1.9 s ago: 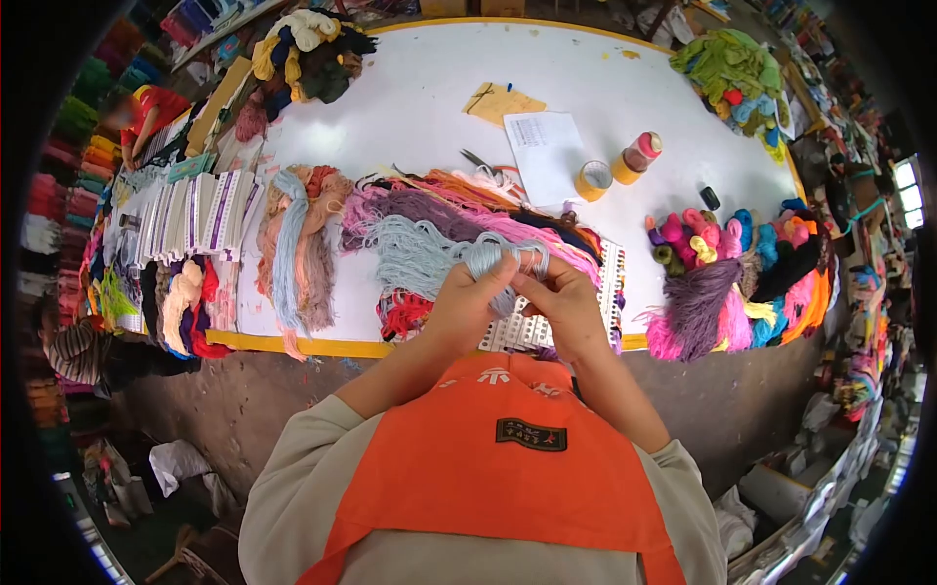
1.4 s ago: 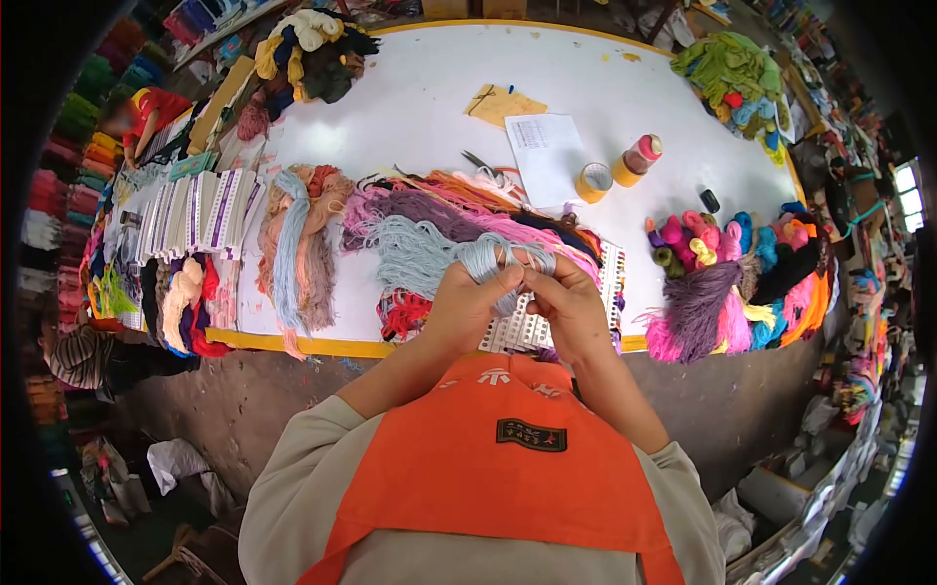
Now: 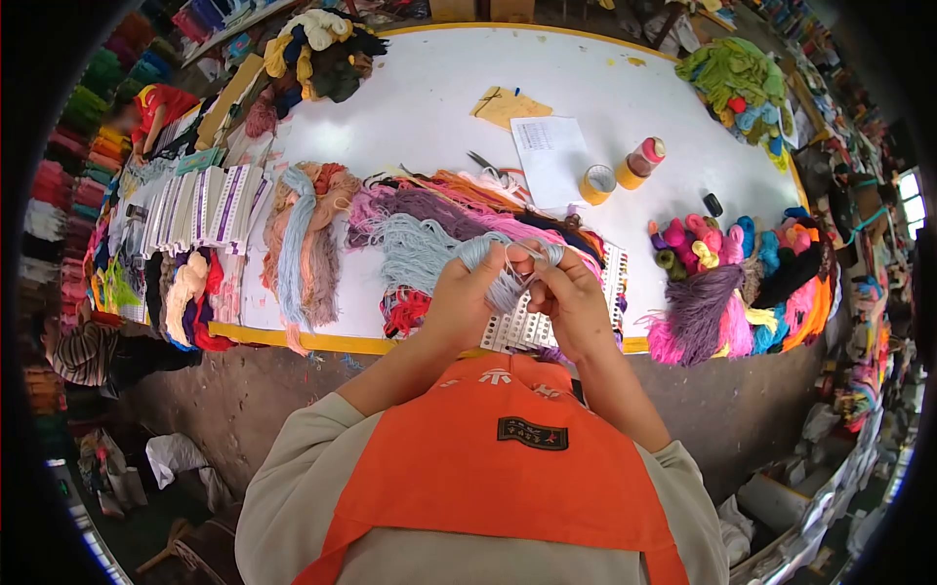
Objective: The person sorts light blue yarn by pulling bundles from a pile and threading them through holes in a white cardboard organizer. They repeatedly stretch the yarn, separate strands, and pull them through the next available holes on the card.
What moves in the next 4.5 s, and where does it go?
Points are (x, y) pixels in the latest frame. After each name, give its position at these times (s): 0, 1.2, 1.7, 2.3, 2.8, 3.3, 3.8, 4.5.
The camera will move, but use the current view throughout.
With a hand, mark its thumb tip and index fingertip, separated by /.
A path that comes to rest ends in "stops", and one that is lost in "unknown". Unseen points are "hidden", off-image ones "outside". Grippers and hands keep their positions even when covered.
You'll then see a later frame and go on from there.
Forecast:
light blue yarn bundle: (474, 262) (475, 260) (513, 262) (486, 262) (491, 265) (494, 265) (489, 258) (503, 262)
left hand: (500, 248)/(529, 250) (299, 199)/(306, 193) (251, 203)/(256, 197) (531, 290)/(532, 285) (565, 292)/(558, 294) (567, 291)/(566, 297) (543, 284)/(542, 292) (580, 290)/(582, 294)
right hand: (536, 264)/(530, 255) (743, 296)/(741, 299) (778, 316)/(778, 317) (600, 293)/(592, 299) (578, 290)/(576, 290) stops

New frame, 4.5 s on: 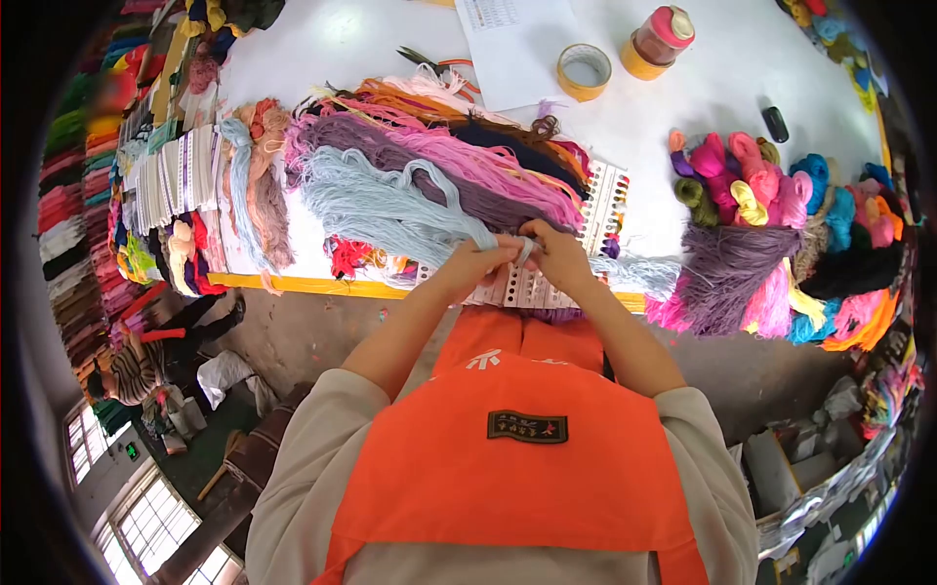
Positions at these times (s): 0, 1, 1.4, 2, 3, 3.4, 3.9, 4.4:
light blue yarn bundle: (407, 216) (402, 205) (399, 205) (366, 207) (270, 292) (279, 300) (270, 310) (288, 283)
left hand: (515, 255)/(519, 260) (504, 240)/(500, 235) (494, 240)/(484, 234) (405, 211)/(427, 211) (334, 335)/(365, 298) (332, 332)/(362, 309) (322, 351)/(352, 325) (342, 316)/(373, 306)
right hand: (527, 246)/(528, 231) (522, 252)/(526, 233) (527, 234)/(529, 229) (518, 241)/(523, 231) (371, 323)/(373, 304) (361, 325)/(365, 314) (353, 343)/(361, 323) (366, 321)/(368, 301)

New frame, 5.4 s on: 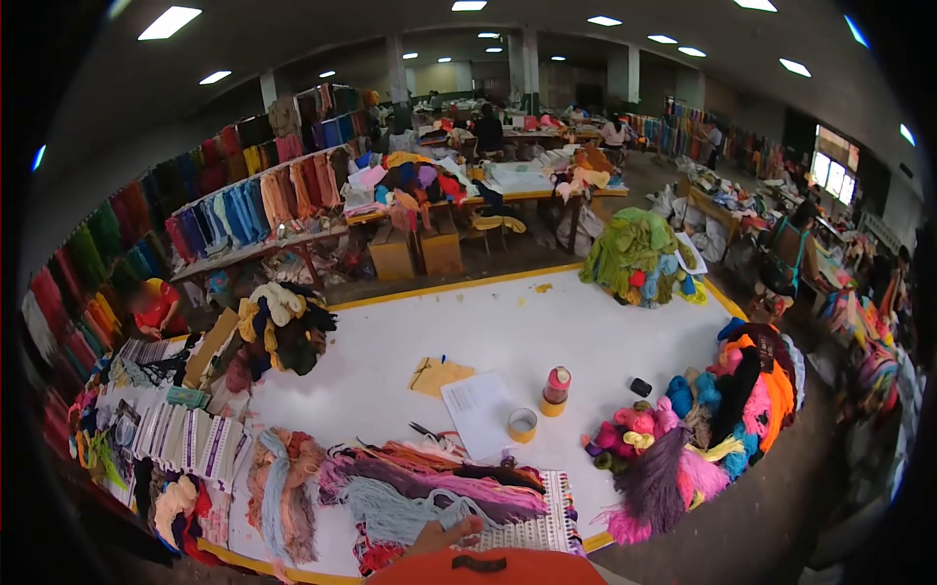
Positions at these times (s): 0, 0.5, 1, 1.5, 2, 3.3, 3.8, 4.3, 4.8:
light blue yarn bundle: (414, 515) (438, 507) (421, 480) (413, 498) (414, 506) (417, 498) (422, 484) (407, 478) (411, 476)
left hand: (465, 522)/(475, 522) (494, 514)/(499, 520) (449, 466)/(468, 456) (431, 490)/(455, 480) (443, 504)/(457, 496) (432, 487)/(455, 484) (446, 482)/(462, 478) (429, 470)/(445, 463) (416, 461)/(440, 461)
right hand: (520, 551)/(517, 548) (532, 544)/(530, 538) (466, 482)/(465, 476) (453, 503)/(454, 501) (453, 507)/(452, 505) (466, 493)/(461, 494) (465, 487)/(463, 485) (441, 480)/(438, 473) (449, 470)/(447, 466)

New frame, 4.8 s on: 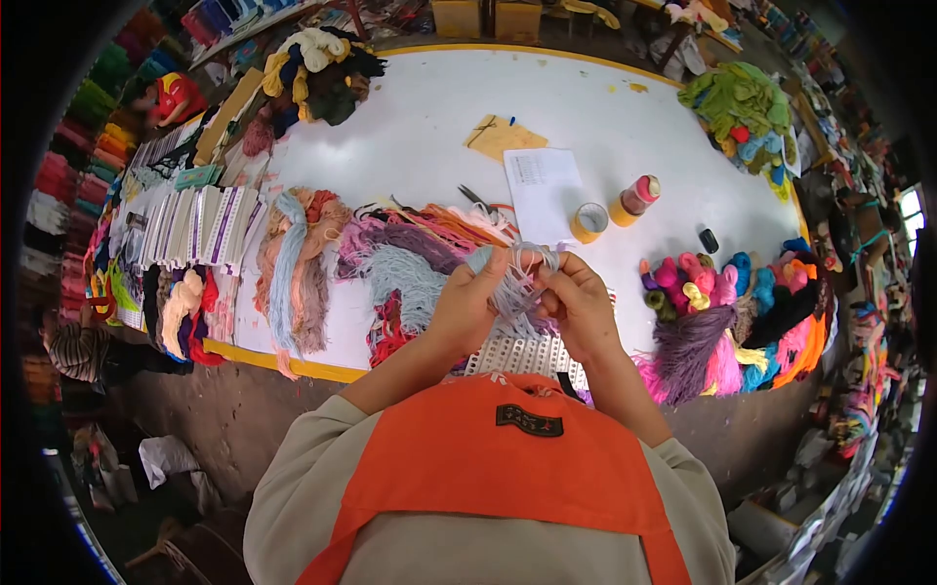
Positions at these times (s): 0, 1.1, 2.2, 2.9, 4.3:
light blue yarn bundle: (486, 272) (488, 265) (433, 296) (338, 309) (472, 341)
left hand: (502, 252)/(533, 257) (527, 273)/(531, 270) (379, 224)/(391, 233) (166, 261)/(169, 256) (488, 346)/(493, 355)
right hand: (543, 274)/(539, 266) (549, 275)/(538, 266) (591, 307)/(591, 319) (686, 319)/(691, 315) (661, 320)/(654, 321)

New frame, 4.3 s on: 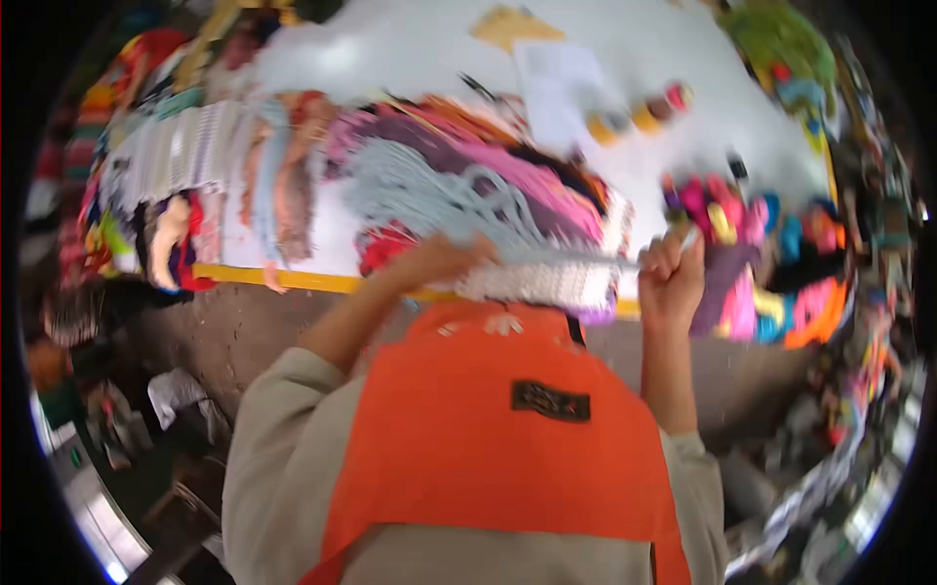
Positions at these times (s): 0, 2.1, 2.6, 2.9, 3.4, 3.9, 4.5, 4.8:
light blue yarn bundle: (461, 241) (461, 211) (464, 210) (465, 211) (427, 212) (300, 189) (428, 177) (393, 184)
left hand: (483, 248)/(488, 259) (291, 173)/(297, 148) (539, 252)/(538, 247) (548, 263)/(546, 258) (400, 182)/(407, 173) (197, 167)/(202, 158) (365, 145)/(381, 154) (390, 158)/(404, 168)
right hand: (695, 239)/(687, 239) (761, 341)/(757, 343) (616, 285)/(602, 281) (575, 268)/(572, 264) (708, 306)/(702, 299) (818, 408)/(813, 400) unknown

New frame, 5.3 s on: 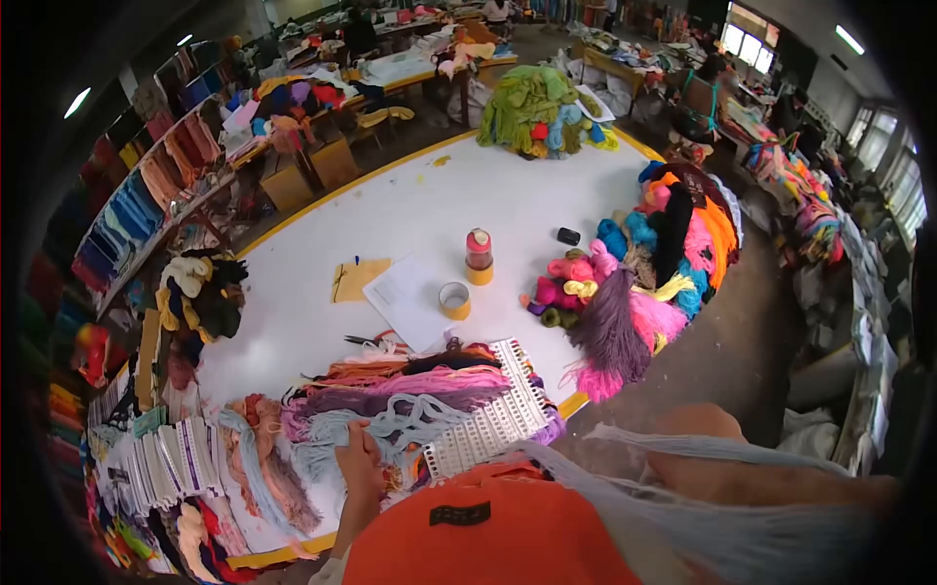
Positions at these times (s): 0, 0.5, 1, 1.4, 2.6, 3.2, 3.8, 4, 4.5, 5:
light blue yarn bundle: (334, 436) (341, 436) (382, 434) (409, 422) (416, 420) (401, 418) (393, 432) (386, 441) stops
left hand: (353, 423)/(366, 427) (349, 424)/(362, 426) (442, 439)/(445, 397) (500, 423)/(497, 432) (485, 405)/(489, 408) (469, 406)/(471, 412) (486, 408)/(486, 413) (495, 409)/(500, 398) (508, 433)/(509, 420) (502, 427)/(503, 421)
right hand: (555, 469)/(525, 449) (761, 482)/(753, 480) (521, 419)/(530, 414) (533, 419)/(531, 416) (492, 395)/(491, 392) (494, 394)/(493, 391) (494, 399)/(485, 392) (500, 403)/(489, 399) stops

